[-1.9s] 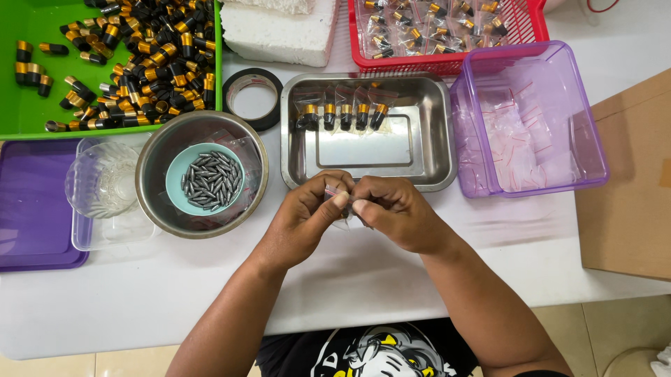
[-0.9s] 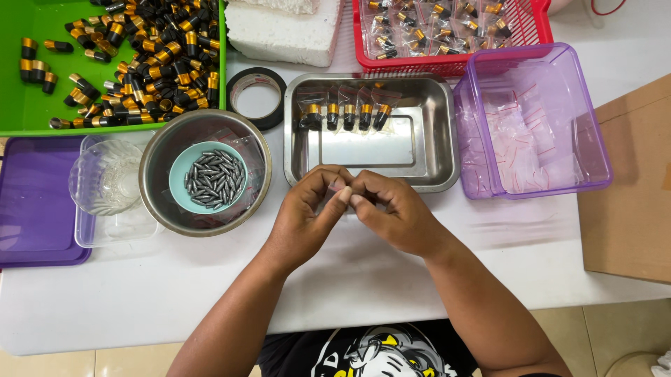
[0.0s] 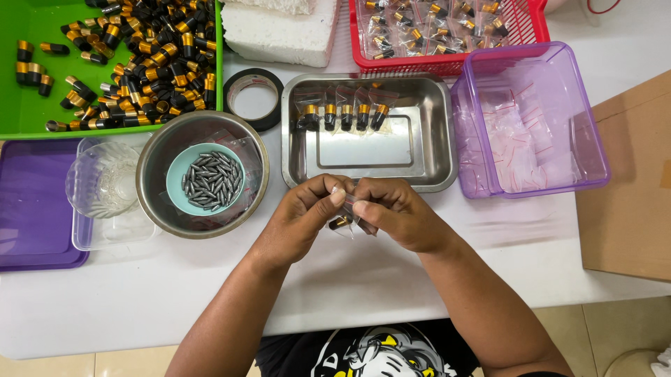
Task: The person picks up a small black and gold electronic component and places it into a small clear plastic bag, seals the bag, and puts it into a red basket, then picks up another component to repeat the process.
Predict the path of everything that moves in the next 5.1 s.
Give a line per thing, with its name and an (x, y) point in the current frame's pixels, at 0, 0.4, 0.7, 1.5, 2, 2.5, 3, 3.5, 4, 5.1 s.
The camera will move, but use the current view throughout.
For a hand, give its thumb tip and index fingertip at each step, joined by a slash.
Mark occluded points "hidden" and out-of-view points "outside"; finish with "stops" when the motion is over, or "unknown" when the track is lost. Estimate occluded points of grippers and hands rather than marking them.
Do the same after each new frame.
small clear zip bag containing a black and gold component: (344, 216) (348, 218) (343, 208) (338, 187) (439, 78) outside outside outside outside outside
left hand: (349, 191)/(351, 202) (342, 191)/(343, 203) (334, 183)/(337, 192) (313, 169)/(324, 170) (324, 184)/(333, 183) (330, 188)/(335, 186) (327, 186)/(333, 187) (328, 190)/(333, 187) (332, 190)/(336, 187) (336, 194)/(339, 190)
right hand: (353, 206)/(354, 222) (362, 209)/(359, 223) (358, 197)/(349, 206) (350, 185)/(347, 181) (470, 74)/(458, 73) outside (501, 48)/(503, 55) outside outside outside

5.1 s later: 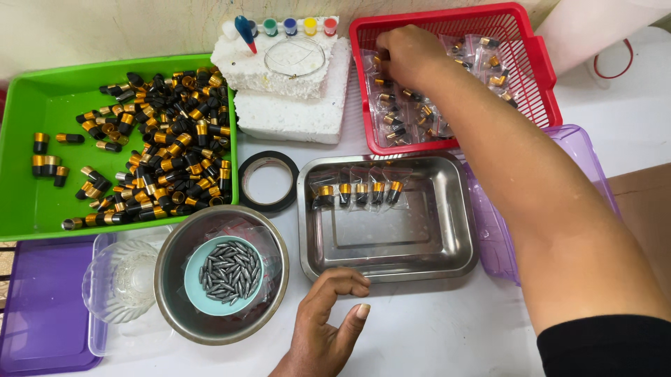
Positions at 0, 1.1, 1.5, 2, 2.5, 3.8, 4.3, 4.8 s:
left hand: (363, 305)/(365, 293) (379, 315)/(378, 304) (381, 307)/(377, 314) (384, 310)/(369, 335) (381, 334)/(366, 352) (106, 100)/(113, 99) (105, 107)/(117, 103) (138, 94)/(132, 82)
right hand: (383, 65)/(387, 63) (387, 156)/(396, 157) (354, 270)/(354, 268) (368, 296)/(357, 279) (355, 319)/(352, 315) (335, 328)/(342, 330) (336, 322)/(336, 321) (337, 327)/(343, 329)

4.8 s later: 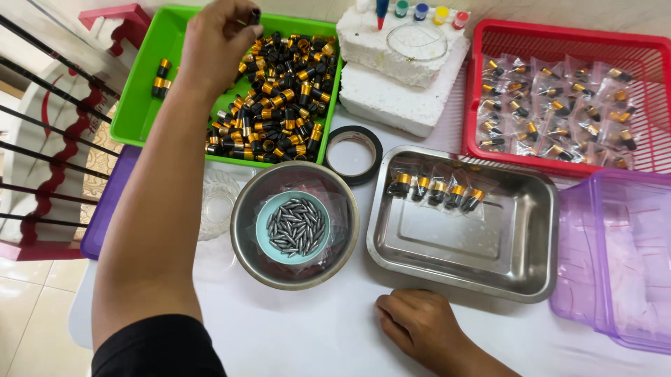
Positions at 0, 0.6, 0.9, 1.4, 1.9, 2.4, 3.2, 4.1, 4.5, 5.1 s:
black and gold component: (254, 17) (469, 241) (479, 254) (465, 256) (450, 243) (447, 244) (334, 165) hidden hidden hidden
left hand: (258, 33)/(257, 21) (461, 253)/(476, 226) (479, 264)/(473, 242) (468, 267)/(473, 250) (457, 253)/(450, 239) (455, 251)/(449, 241) (344, 173)/(334, 161) (192, 95)/(184, 94) (177, 128)/(173, 122) (197, 130)/(194, 118)
right hand: (380, 309)/(385, 313) (471, 282)/(486, 257) (479, 263)/(486, 247) (461, 261)/(461, 250) (470, 265)/(475, 246) (466, 278)/(488, 241) (394, 336)/(386, 317) (387, 323)/(381, 314) (380, 318)/(373, 313) (380, 316)/(373, 312)

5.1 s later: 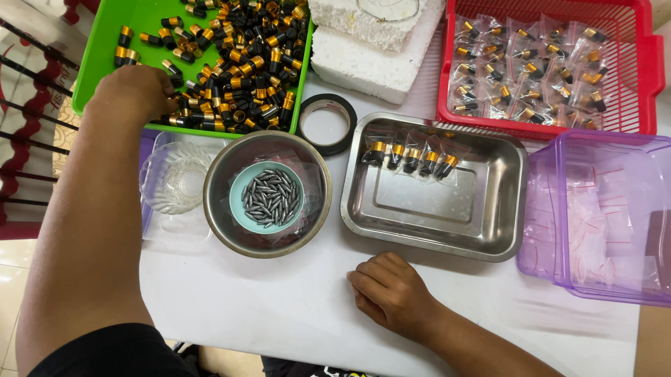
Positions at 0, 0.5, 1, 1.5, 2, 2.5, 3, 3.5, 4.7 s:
black and gold component: hidden hidden hidden (345, 143) (373, 173) (404, 210) (405, 210) (406, 210) (433, 228)
black and gold component: hidden hidden (187, 55) (361, 148) (390, 171) (413, 203) (425, 219) (420, 217) (445, 234)
left hand: (176, 108)/(173, 96) (175, 102)/(166, 92) (192, 69)/(190, 61) (357, 148)/(363, 131) (384, 175)/(393, 154) (395, 204)/(413, 183) (418, 219)/(428, 194) (423, 219)/(430, 203) (438, 247)/(434, 225)
right hand: (356, 282)/(350, 279) (356, 281)/(352, 278) (356, 284)/(352, 279) (360, 284)/(359, 283) (433, 262)/(418, 241) (428, 234)/(435, 214) (427, 230)/(433, 216) (417, 237)/(434, 218) (422, 238)/(440, 212)

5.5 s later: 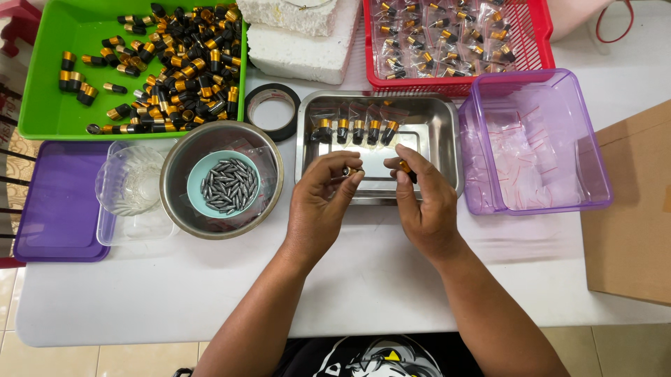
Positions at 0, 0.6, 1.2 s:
black and gold component: (407, 171) (395, 180) (381, 184)
right hand: (405, 174)/(398, 147) (392, 184)/(399, 177) (377, 189)/(384, 185)

